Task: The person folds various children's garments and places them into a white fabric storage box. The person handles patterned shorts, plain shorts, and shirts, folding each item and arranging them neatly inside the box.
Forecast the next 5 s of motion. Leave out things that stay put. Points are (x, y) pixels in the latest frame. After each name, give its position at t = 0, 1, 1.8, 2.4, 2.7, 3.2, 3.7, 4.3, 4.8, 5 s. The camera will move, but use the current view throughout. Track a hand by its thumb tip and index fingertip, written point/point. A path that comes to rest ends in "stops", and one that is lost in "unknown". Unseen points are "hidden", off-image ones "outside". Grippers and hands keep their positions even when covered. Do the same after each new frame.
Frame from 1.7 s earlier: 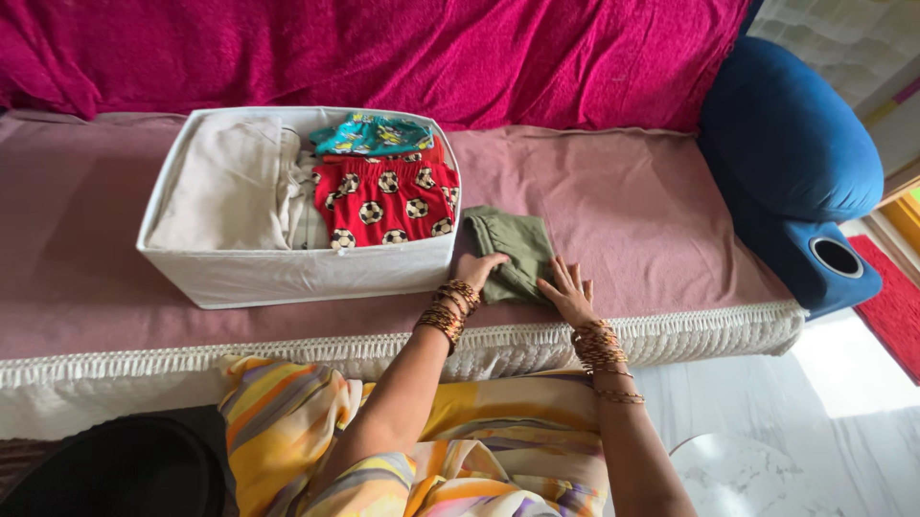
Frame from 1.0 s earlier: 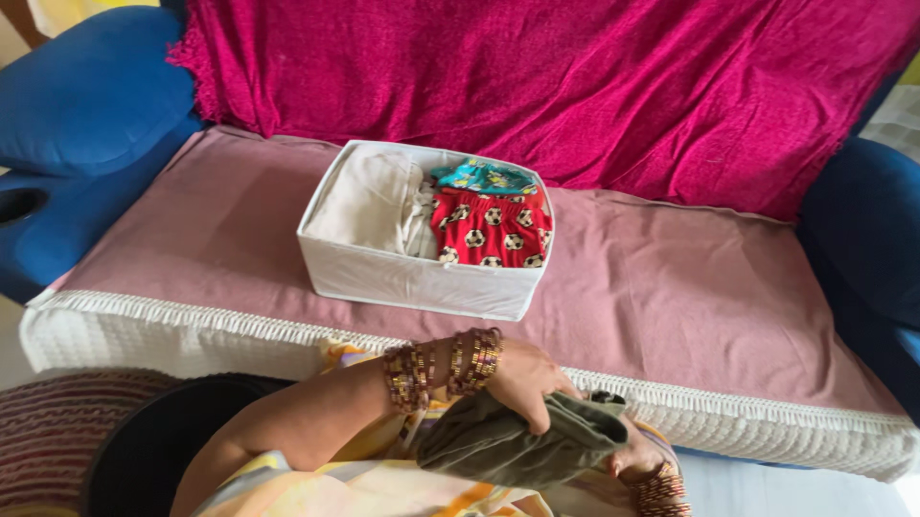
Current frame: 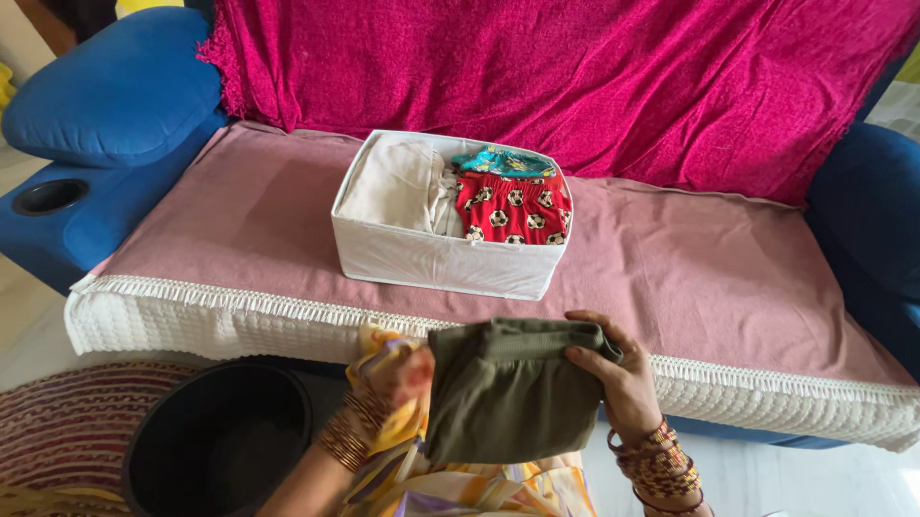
olive green folded shorts: (515, 391) (523, 366) (512, 347) (510, 341) (511, 338) (510, 340) (510, 342) (518, 342) (534, 343) (545, 353)
left hand: (444, 373)/(466, 334) (487, 334)/(493, 329) (479, 312)/(488, 311) (479, 309)/(483, 301) (481, 306)/(488, 300) (477, 312)/(484, 309) (476, 321)/(481, 317) (488, 335)/(479, 331) (488, 345)/(491, 326) (501, 362)/(488, 326)
right hand: (570, 357)/(570, 320) (599, 346)/(562, 342) (556, 341)/(542, 344) (553, 331)/(539, 334) (555, 330)/(539, 334) (554, 329)/(540, 331) (553, 333)/(541, 331) (553, 327)/(538, 327) (581, 330)/(571, 320) (587, 341)/(578, 323)

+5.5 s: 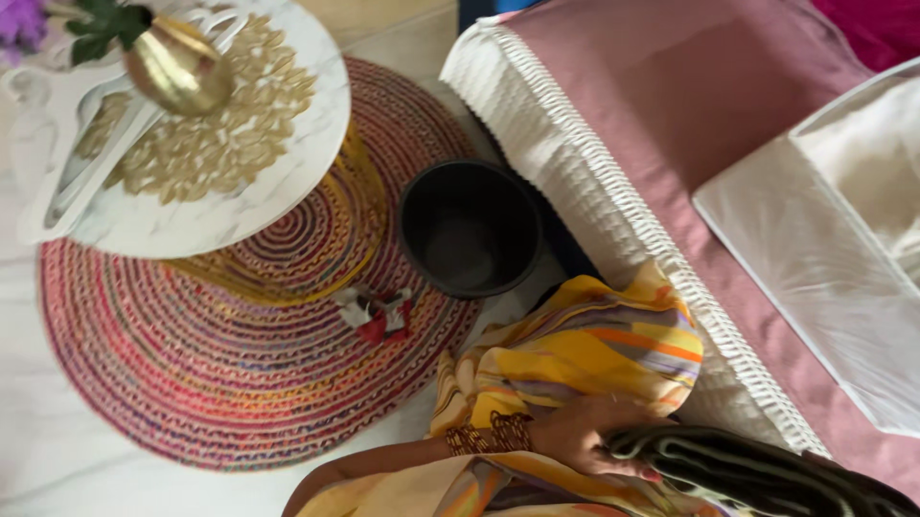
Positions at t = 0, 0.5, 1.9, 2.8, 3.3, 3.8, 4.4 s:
olive green folded shorts: (769, 478) (767, 487) outside outside (818, 516) outside (860, 514)
left hand: (648, 484)/(674, 437) (657, 507)/(702, 446) (835, 492)/(842, 470) (817, 479)/(831, 463) (812, 481)/(843, 453) (863, 490)/(891, 470) (854, 473)/(874, 460)
right hand: (820, 477)/(833, 450) (834, 468)/(856, 436) outside outside outside outside outside

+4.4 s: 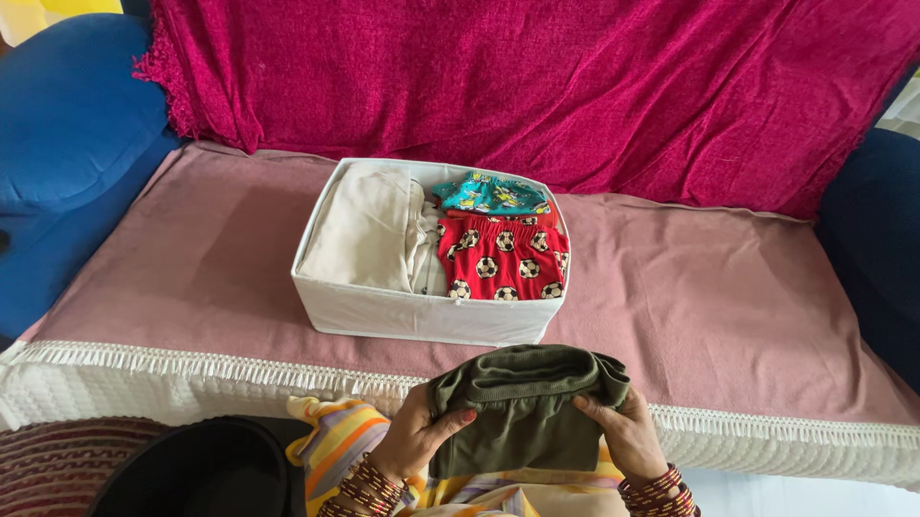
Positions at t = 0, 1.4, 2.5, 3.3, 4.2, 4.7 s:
olive green folded shorts: (523, 409) (523, 400) (491, 383) (436, 306) (557, 336) (551, 313)
left hand: (476, 414)/(485, 386) (489, 403)/(497, 362) (461, 369)/(449, 342) (407, 285)/(398, 277) (522, 324)/(516, 322) (529, 311)/(528, 299)
right hand: (579, 400)/(577, 378) (580, 388)/(578, 367) (528, 364)/(527, 336) (467, 280)/(470, 253) (554, 286)/(561, 267) (521, 314)/(553, 289)

